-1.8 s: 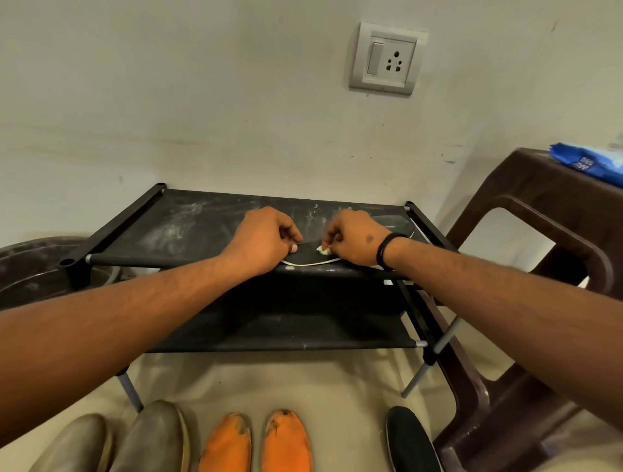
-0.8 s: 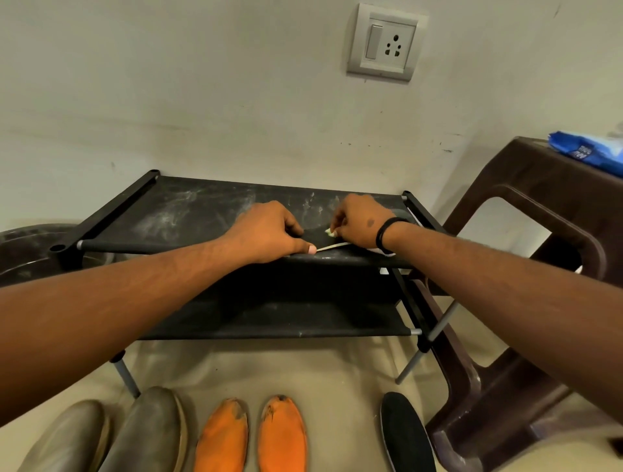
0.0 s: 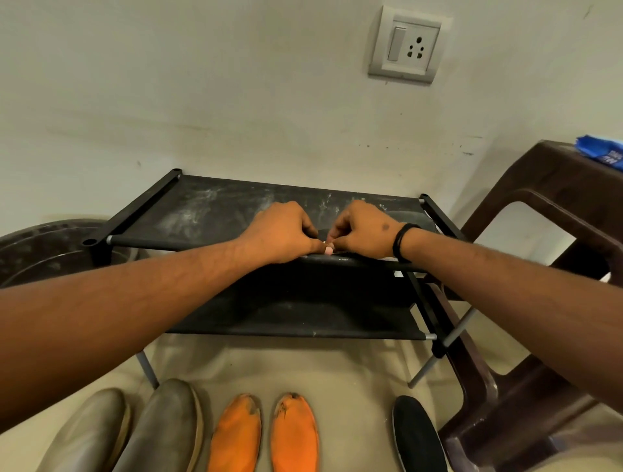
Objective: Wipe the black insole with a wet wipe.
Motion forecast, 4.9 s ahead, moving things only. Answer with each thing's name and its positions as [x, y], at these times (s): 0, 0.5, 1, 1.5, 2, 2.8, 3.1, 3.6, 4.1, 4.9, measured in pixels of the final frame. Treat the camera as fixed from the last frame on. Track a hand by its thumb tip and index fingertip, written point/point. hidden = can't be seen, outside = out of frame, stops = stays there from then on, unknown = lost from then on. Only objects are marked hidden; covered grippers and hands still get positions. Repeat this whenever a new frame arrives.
white wet wipe: [329, 244] [340, 241] [351, 234] [336, 234] [326, 239] [333, 230] [341, 233] [331, 245] [355, 217] [333, 228]
black insole with white edge: [322, 237] [331, 238] [338, 240] [330, 238] [322, 234] [327, 238] [333, 238] [323, 234] [326, 227] [322, 232]
left hand: [335, 248]/[319, 237] [333, 249]/[318, 238] [333, 248]/[319, 237] [334, 248]/[318, 239] [332, 248]/[316, 238] [332, 248]/[315, 237] [332, 247]/[316, 236] [331, 250]/[319, 221] [306, 230]/[292, 217] [320, 244]/[307, 224]
right hand: [336, 240]/[337, 242] [345, 239]/[346, 239] [345, 236]/[343, 235] [337, 234]/[338, 236] [332, 238]/[332, 239] [332, 231]/[331, 232] [341, 234]/[340, 234] [335, 243]/[334, 243] [358, 214]/[356, 217] [331, 227]/[335, 226]

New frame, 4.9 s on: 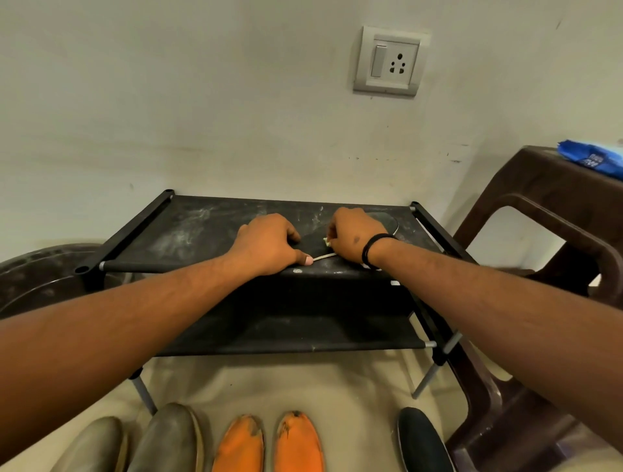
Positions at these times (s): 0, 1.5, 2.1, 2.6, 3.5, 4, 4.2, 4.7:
white wet wipe: [327, 241] [323, 244] [322, 241] [309, 247] [317, 237] [322, 238] [304, 250] [334, 240]
right hand: [325, 240]/[328, 239] [329, 245]/[319, 248] [339, 245]/[326, 245] [337, 252]/[310, 251] [330, 245]/[316, 247] [343, 236]/[320, 235] [335, 251]/[308, 255] [353, 246]/[326, 246]

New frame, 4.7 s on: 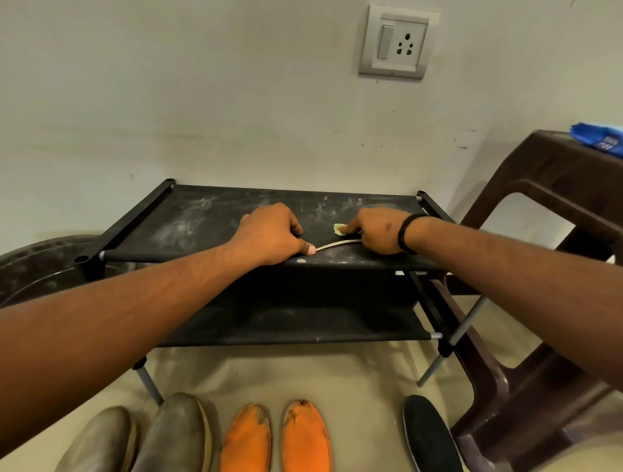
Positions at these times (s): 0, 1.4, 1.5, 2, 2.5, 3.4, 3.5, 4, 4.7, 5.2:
white wet wipe: [340, 229] [335, 238] [346, 231] [322, 238] [318, 232] [326, 235] [321, 239] [344, 209] [343, 205] [362, 228]
black insole with white edge: [321, 236] [320, 239] [323, 236] [313, 238] [315, 239] [315, 238] [314, 237] [329, 228] [337, 234] [337, 234]
left hand: [317, 248]/[303, 235] [316, 248]/[303, 234] [316, 248]/[303, 233] [317, 248]/[304, 233] [316, 246]/[304, 233] [316, 247]/[304, 233] [316, 248]/[305, 232] [305, 233]/[298, 213] [331, 213]/[331, 190] [325, 184]/[336, 191]
right hand: [359, 235]/[332, 235] [369, 231]/[342, 233] [369, 230]/[343, 233] [357, 231]/[334, 235] [348, 235]/[327, 238] [357, 239]/[327, 241] [357, 234]/[325, 237] [369, 214]/[345, 207] [344, 206]/[337, 211] [367, 229]/[360, 235]

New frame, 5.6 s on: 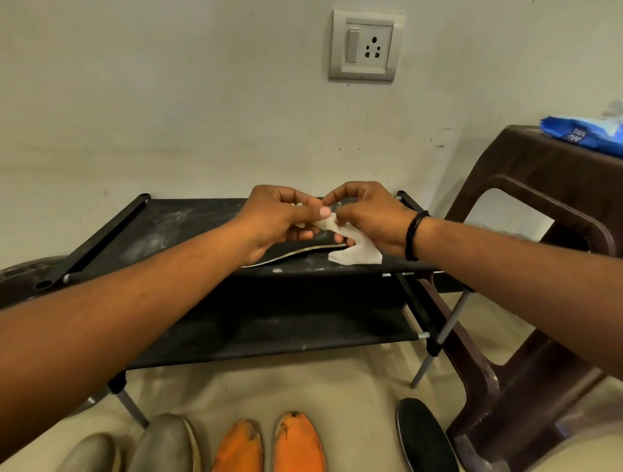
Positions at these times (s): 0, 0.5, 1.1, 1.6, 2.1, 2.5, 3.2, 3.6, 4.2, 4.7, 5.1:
white wet wipe: [349, 239] [367, 249] [346, 247] [362, 265] [353, 257] [356, 258] [349, 261] [348, 254] [337, 252] [301, 243] [308, 243]
black insole with white edge: [305, 244] [305, 244] [305, 244] [308, 248] [308, 245] [312, 242] [318, 238] [312, 242] [301, 239] [296, 247] [297, 246]
left hand: [322, 212]/[317, 212] [317, 215]/[311, 215] [307, 213]/[306, 218] [306, 256]/[303, 248] [306, 257]/[300, 249] [304, 256]/[300, 247] [297, 258]/[291, 253] [293, 261]/[287, 252] [296, 260]/[285, 257] [297, 262]/[285, 252] [297, 258]/[284, 250]
right hand: [342, 220]/[326, 211] [320, 223]/[327, 220] [307, 211]/[304, 207] [324, 239]/[318, 244] [325, 234]/[318, 240] [328, 235]/[322, 236] [320, 233]/[323, 232] [312, 231]/[313, 229] [307, 223]/[306, 220] [304, 241]/[304, 241] [310, 241]/[310, 243]

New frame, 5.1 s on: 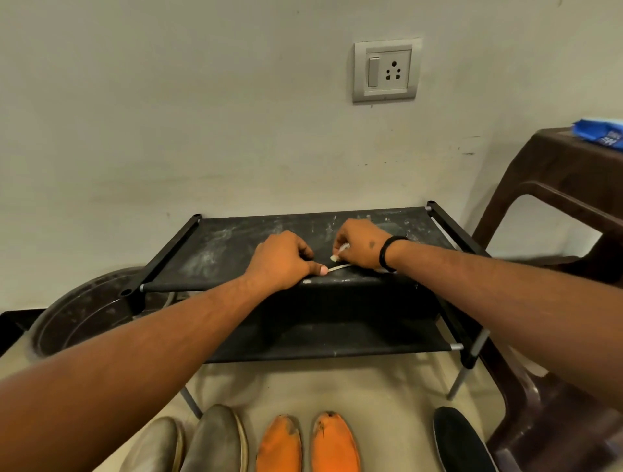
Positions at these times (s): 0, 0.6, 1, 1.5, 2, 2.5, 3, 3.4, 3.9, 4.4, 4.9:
white wet wipe: [338, 254] [327, 258] [335, 258] [394, 268] [349, 248] [335, 250] [340, 243] [354, 243] [334, 255] [389, 261] [381, 235]
black insole with white edge: [325, 258] [316, 259] [320, 258] [336, 254] [333, 255] [325, 257] [329, 254] [333, 254] [324, 256] [335, 252] [336, 250]
left hand: [327, 268]/[316, 261] [327, 269]/[315, 262] [328, 269]/[316, 262] [327, 269]/[316, 259] [327, 267]/[315, 254] [327, 267]/[316, 257] [327, 267]/[312, 267] [329, 267]/[314, 266] [328, 267]/[314, 256] [329, 267]/[314, 249] [322, 270]/[307, 242]
right hand: [340, 252]/[340, 253] [327, 258]/[328, 257] [334, 258]/[334, 260] [354, 251]/[355, 252] [352, 242]/[350, 241] [333, 248]/[332, 242] [343, 238]/[340, 235] [357, 237]/[354, 236] [338, 253]/[335, 253] [360, 237]/[360, 234] [359, 211]/[356, 214]

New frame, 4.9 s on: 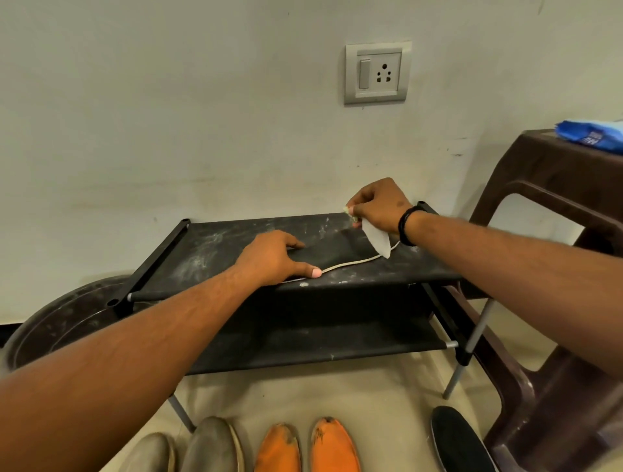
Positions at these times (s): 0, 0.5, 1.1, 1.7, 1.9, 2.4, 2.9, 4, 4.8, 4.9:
white wet wipe: [376, 236] [328, 261] [319, 258] [334, 258] [381, 266] [374, 270] [374, 275] [384, 267] [358, 251] [353, 252]
black insole with white edge: [331, 252] [314, 260] [310, 262] [316, 262] [326, 258] [314, 261] [319, 262] [328, 259] stops
right hand: [353, 212]/[350, 215] [329, 257]/[328, 260] [322, 256]/[322, 258] [336, 255]/[338, 255] [348, 243]/[352, 241] [334, 256]/[336, 255] [339, 256]/[340, 256] [367, 251]/[368, 255] [362, 244]/[358, 246] [355, 245]/[351, 246]

